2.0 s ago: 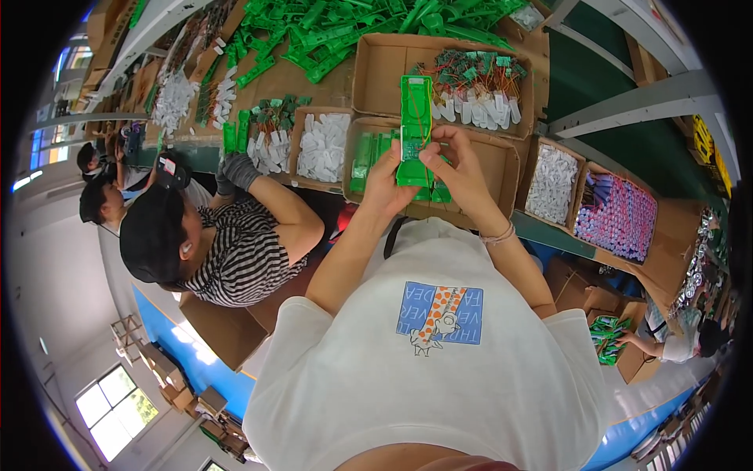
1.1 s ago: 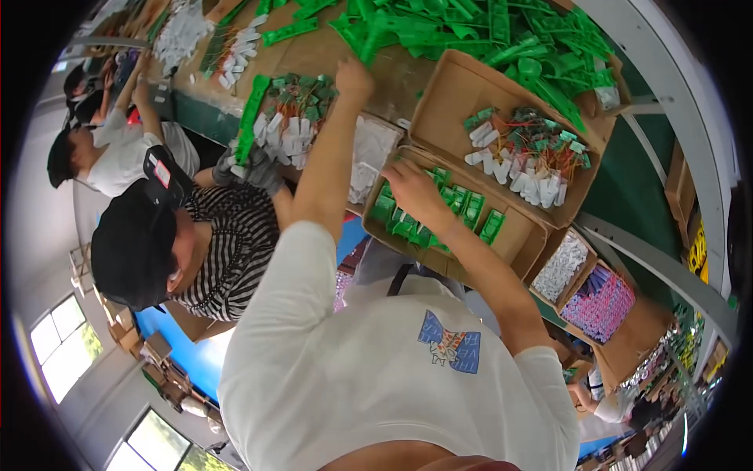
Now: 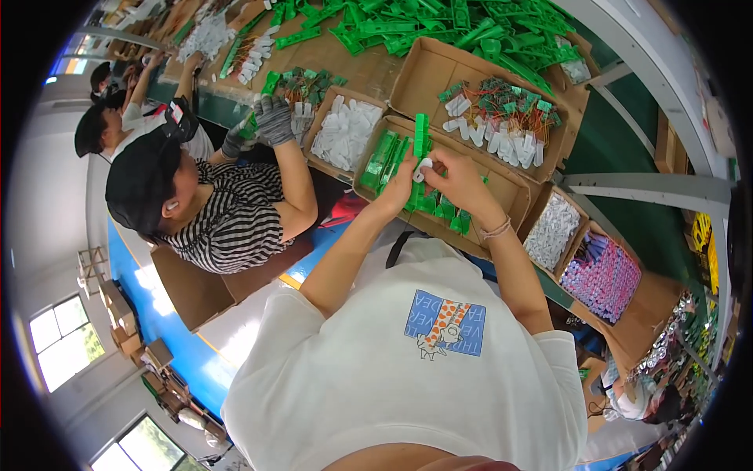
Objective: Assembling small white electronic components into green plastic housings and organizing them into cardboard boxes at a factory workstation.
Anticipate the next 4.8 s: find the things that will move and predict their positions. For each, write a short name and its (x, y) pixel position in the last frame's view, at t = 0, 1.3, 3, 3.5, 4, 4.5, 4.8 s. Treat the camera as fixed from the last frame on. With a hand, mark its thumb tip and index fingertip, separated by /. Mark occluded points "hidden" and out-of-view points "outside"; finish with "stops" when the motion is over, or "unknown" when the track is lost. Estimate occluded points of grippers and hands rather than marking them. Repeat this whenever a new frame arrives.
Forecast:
green plastic housing: (420, 153) (385, 156) (383, 104) (429, 127) (427, 123) (416, 120) (430, 123)
small white plastic cap: (422, 168) (374, 158) (391, 152) (424, 151) (424, 144) (417, 137) (427, 139)
circuit board with wires and white tab: hidden (454, 80) (441, 154) (437, 164) (435, 158) (431, 163) (437, 153)
left hand: (413, 157)/(430, 151) (374, 143)/(393, 142) (432, 153)/(414, 129) (425, 146)/(456, 136) (423, 143)/(434, 118) (416, 144)/(426, 116) (422, 136)/(441, 114)
right hand: (426, 170)/(430, 173) (453, 83)/(458, 77) (457, 163)/(459, 166) (445, 171)/(455, 172) (448, 163)/(456, 176) (440, 168)/(451, 178) (451, 156)/(459, 169)

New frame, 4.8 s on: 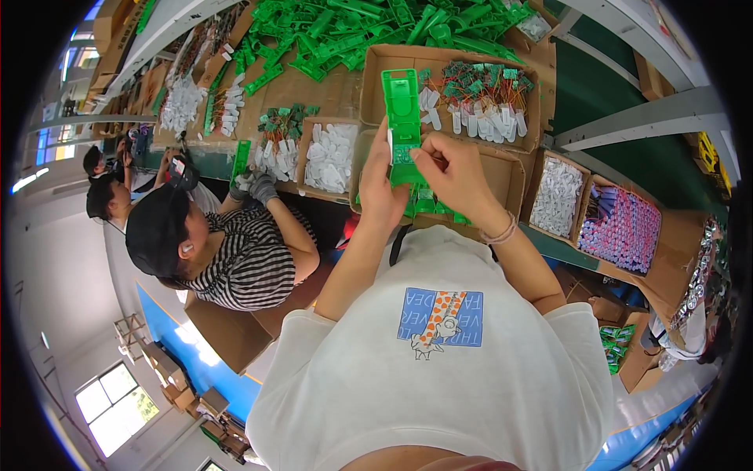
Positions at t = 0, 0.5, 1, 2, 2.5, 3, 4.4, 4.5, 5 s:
green plastic housing: (404, 125) (415, 123) (421, 124) (390, 130) (414, 131) (413, 134) (407, 131) (405, 132) (416, 139)
small white plastic cap: (389, 144) (414, 140) (422, 152) (389, 142) (400, 147) (397, 152) (392, 149) (390, 150) (399, 158)
circuit board with wires and white tab: (402, 154) (426, 160) (424, 162) (421, 165) (413, 155) (409, 162) (413, 169) (414, 169) (420, 172)
left hand: (382, 143)/(397, 116) (411, 148)/(405, 118) (414, 157)/(408, 121) (387, 146)/(397, 123) (391, 148)/(411, 129) (401, 156)/(414, 131) (402, 161)/(394, 131) (399, 160)/(396, 133) (414, 161)/(415, 148)
right hand: (416, 153)/(428, 163) (426, 147)/(425, 147) (428, 150)/(428, 151) (428, 173)/(434, 165) (427, 159)/(434, 162) (420, 166)/(431, 167) (418, 173)/(423, 160) (416, 176)/(419, 158) (424, 178)/(422, 167)

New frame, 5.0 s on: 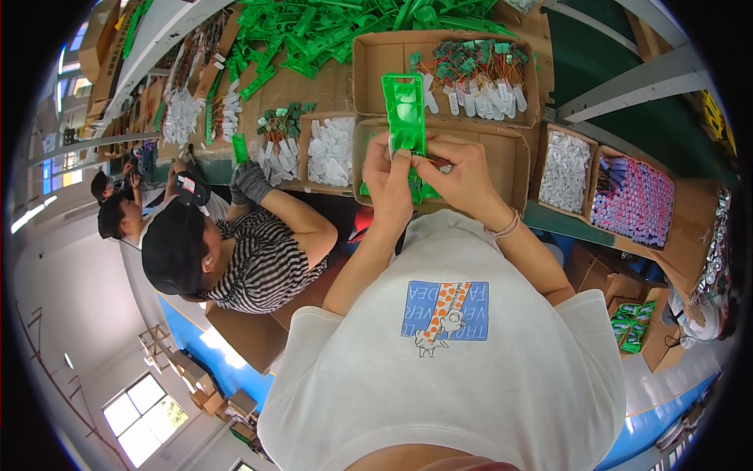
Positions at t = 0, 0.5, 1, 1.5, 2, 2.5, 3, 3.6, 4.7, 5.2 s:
green plastic housing: (406, 124) (425, 122) (400, 120) (407, 124) (424, 141) (471, 181) (488, 188) (481, 169) (456, 168) (456, 168)
green plastic housing: hidden hidden (297, 68) (297, 68) (297, 68) (297, 68) (297, 68) (297, 68) (359, 146) (384, 147)
small white plastic cap: (391, 145) (411, 142) (396, 137) (401, 148) (422, 173) (454, 202) (471, 198) hidden hidden hidden
small white plastic cap: hidden hidden hidden hidden hidden hidden hidden hidden (361, 139) (385, 160)
circuit board with wires and white tab: (414, 157) (422, 148) (407, 142) (416, 149) (432, 166) hidden hidden hidden hidden hidden
left hand: (406, 146)/(406, 133) (402, 133)/(436, 121) (391, 133)/(408, 129) (426, 147)/(419, 141) (442, 175)/(425, 156) (460, 205)/(456, 185) (475, 205)/(473, 189) (314, 51)/(306, 42) (347, 150)/(370, 146) (367, 149)/(389, 156)
right hand: (418, 162)/(416, 151) (432, 154)/(427, 147) (470, 156)/(447, 141) (463, 100)/(456, 102) (428, 87)/(417, 102) (464, 137)/(466, 171) (496, 138)/(489, 168) (465, 132)/(472, 134) (367, 143)/(365, 137) (388, 165)/(388, 146)

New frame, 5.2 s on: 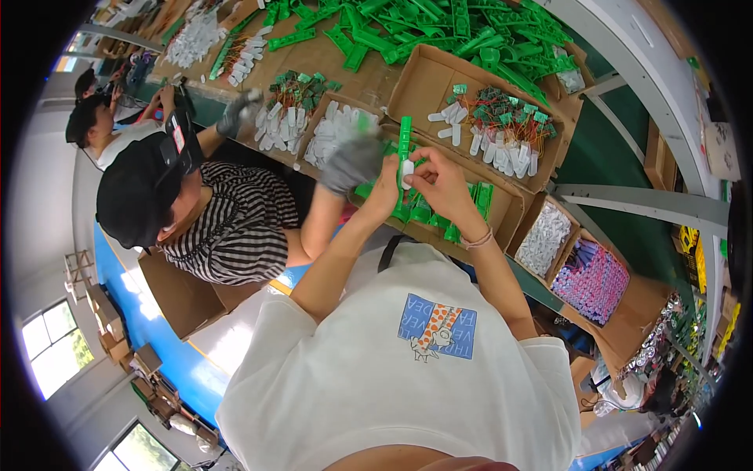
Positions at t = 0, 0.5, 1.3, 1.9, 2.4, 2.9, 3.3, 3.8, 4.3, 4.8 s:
green plastic housing: (404, 159) (393, 159) (441, 118) (434, 155) (424, 186) (419, 141) (414, 146) (424, 150) (457, 156) (459, 155)
small white plastic cap: (407, 174) (388, 169) (434, 154) (436, 194) (429, 217) (417, 178) (418, 190) (410, 158) (435, 170) (436, 176)
circuit board with wires and white tab: hidden hidden (482, 157) (486, 186) (477, 186) (468, 177) (465, 183) (465, 171) (453, 189) (452, 190)
left hand: (391, 156)/(406, 170) (382, 153)/(408, 161) (476, 168)/(456, 130) (476, 190)/(464, 163) (467, 195)/(465, 184) (462, 185)/(446, 161) (454, 184)/(441, 168) (435, 166)/(437, 152) (431, 167)/(462, 157) (440, 174)/(454, 149)
right hand: (408, 180)/(415, 162) (421, 136)/(425, 136) (490, 160)/(490, 161) (488, 190)/(491, 194) (481, 183)/(486, 186) (471, 187)/(475, 196) (465, 192)/(477, 208) (470, 181)/(478, 196) (454, 200)/(464, 206) (454, 201)/(463, 209)

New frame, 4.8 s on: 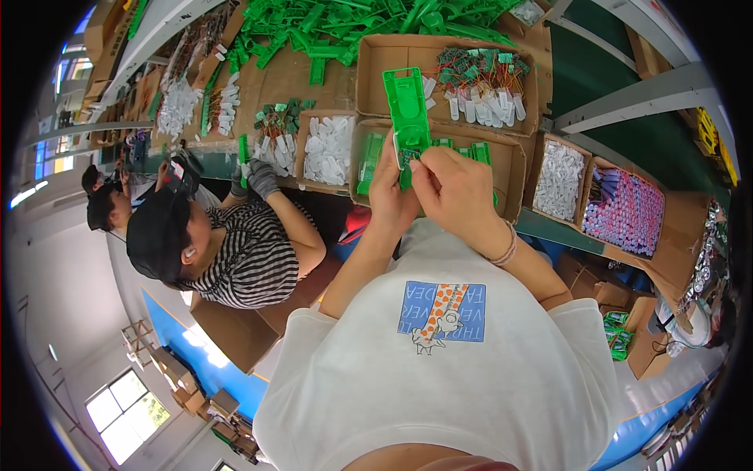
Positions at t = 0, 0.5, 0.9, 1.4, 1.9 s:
green plastic housing: (408, 121) (411, 126) (396, 137) (347, 171) (330, 133)
circuit board with wires and white tab: (411, 157) (424, 121) (414, 144) (517, 122) (448, 151)
left hand: (396, 147)/(407, 118) (393, 141)/(413, 123) (388, 157)/(396, 146) (345, 165)/(360, 163) (337, 150)/(326, 144)
right hand: (416, 167)/(428, 172) (432, 142)/(437, 148) (400, 162)/(407, 169) (514, 123)/(507, 123) (451, 160)/(446, 170)

